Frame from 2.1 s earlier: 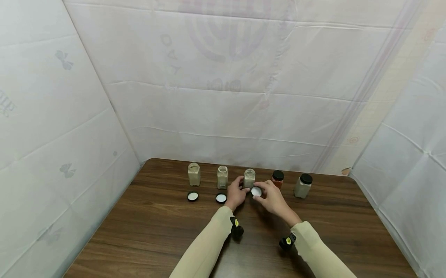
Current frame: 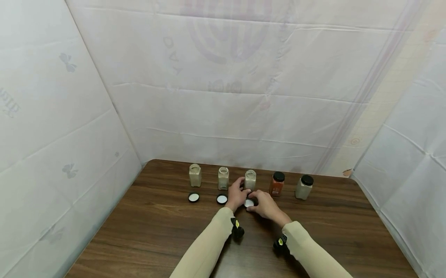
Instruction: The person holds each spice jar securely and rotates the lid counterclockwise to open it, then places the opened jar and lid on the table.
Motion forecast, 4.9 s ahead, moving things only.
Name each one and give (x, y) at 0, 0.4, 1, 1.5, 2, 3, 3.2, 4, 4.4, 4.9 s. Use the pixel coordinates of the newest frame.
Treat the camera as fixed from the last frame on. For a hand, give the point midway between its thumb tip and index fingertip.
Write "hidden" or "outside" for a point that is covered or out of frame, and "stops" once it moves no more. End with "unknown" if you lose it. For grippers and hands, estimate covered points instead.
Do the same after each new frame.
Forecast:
left hand: (243, 184) (243, 184) (243, 184) (243, 184) (243, 184) (243, 180) (244, 179) (245, 184) (248, 186) (252, 187)
right hand: (242, 205) (242, 205) (242, 203) (245, 199) (248, 197) (257, 193) (259, 192) (270, 190) (280, 191) (283, 191)

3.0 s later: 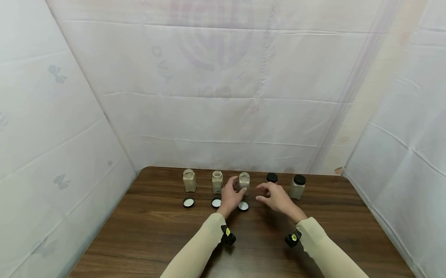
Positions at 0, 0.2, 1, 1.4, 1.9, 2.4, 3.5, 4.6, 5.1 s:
left hand: (237, 183) (237, 182) (238, 186) (242, 188) (246, 189) (254, 191) (262, 187) stops
right hand: (251, 195) (253, 193) (263, 191) (273, 192) (276, 191) (276, 187) (273, 182) (272, 179) (269, 178)

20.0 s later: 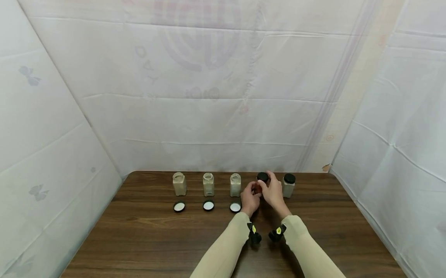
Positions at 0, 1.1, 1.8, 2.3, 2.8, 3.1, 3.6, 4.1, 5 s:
black lid of the red spice jar: (263, 177) (262, 177) (263, 177) (263, 177) (263, 177) (263, 176) (266, 174) (268, 174) (272, 173)

